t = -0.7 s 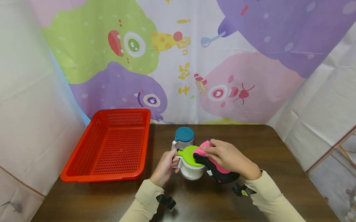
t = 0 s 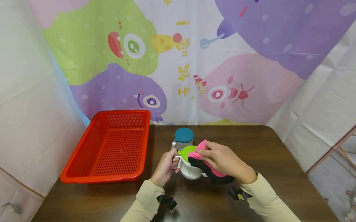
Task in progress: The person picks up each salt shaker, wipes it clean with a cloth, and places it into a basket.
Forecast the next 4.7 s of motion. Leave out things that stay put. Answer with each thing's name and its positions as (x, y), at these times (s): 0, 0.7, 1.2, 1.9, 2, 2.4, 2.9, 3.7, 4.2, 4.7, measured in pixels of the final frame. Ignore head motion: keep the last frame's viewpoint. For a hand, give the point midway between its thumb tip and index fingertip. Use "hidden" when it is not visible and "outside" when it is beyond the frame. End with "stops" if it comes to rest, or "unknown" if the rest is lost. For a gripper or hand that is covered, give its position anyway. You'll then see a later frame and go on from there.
right hand: (196, 155) (193, 158) (193, 155) (194, 153) (194, 153) (198, 152) (198, 150) (198, 149) (200, 151) (203, 150)

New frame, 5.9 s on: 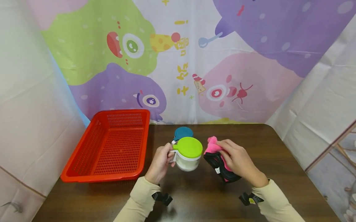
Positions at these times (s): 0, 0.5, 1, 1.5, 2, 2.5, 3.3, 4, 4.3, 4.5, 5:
salt shaker with green lid: (188, 154) (184, 150) (176, 142) (169, 137) (160, 133) (154, 124) (140, 117) (130, 114) (128, 114) (127, 114) (123, 115)
pink and black cloth: (221, 161) (226, 162) (228, 162) (231, 163) (232, 165) (232, 165) stops
left hand: (170, 149) (166, 146) (158, 139) (151, 135) (143, 131) (136, 124) (123, 119) (116, 116) (114, 116) (114, 116) (111, 117)
right hand: (214, 146) (219, 146) (221, 147) (224, 147) (226, 148) (226, 149) stops

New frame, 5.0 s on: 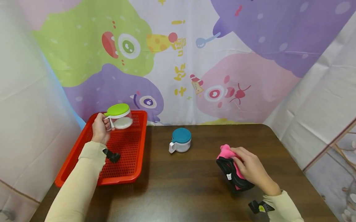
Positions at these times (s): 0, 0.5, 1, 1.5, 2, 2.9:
salt shaker with green lid: (120, 117) (114, 119) (110, 122) (109, 126) (110, 127) (112, 130)
left hand: (107, 119) (103, 121) (100, 123) (99, 125) (102, 126) (104, 127)

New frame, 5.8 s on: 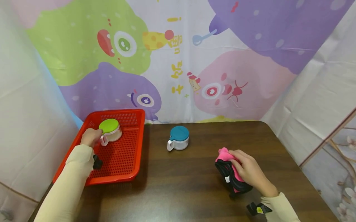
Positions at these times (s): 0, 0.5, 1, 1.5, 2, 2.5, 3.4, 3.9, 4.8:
left hand: (104, 135) (109, 130) (116, 125) (124, 124) (131, 123) (139, 123) (157, 126) (161, 127) (167, 135)

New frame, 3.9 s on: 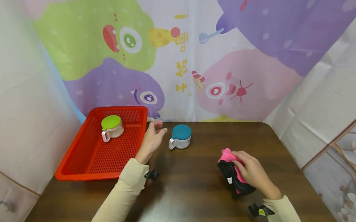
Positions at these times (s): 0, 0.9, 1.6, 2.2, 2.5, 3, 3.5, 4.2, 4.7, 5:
left hand: (163, 125) (169, 134) (170, 138) (171, 139) (171, 138) (172, 139) (175, 140) stops

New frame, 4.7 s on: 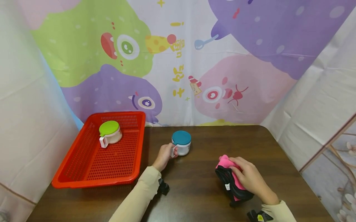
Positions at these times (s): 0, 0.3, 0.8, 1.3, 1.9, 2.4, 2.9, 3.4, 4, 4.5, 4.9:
salt shaker with blue lid: (181, 143) (181, 143) (182, 144) (182, 146) (180, 145) (182, 146) (184, 147) (188, 148) (191, 153) (192, 157) (194, 157)
left hand: (175, 146) (175, 146) (175, 146) (171, 147) (169, 146) (170, 146) (170, 147) (173, 148) (174, 152) (175, 156) (176, 157)

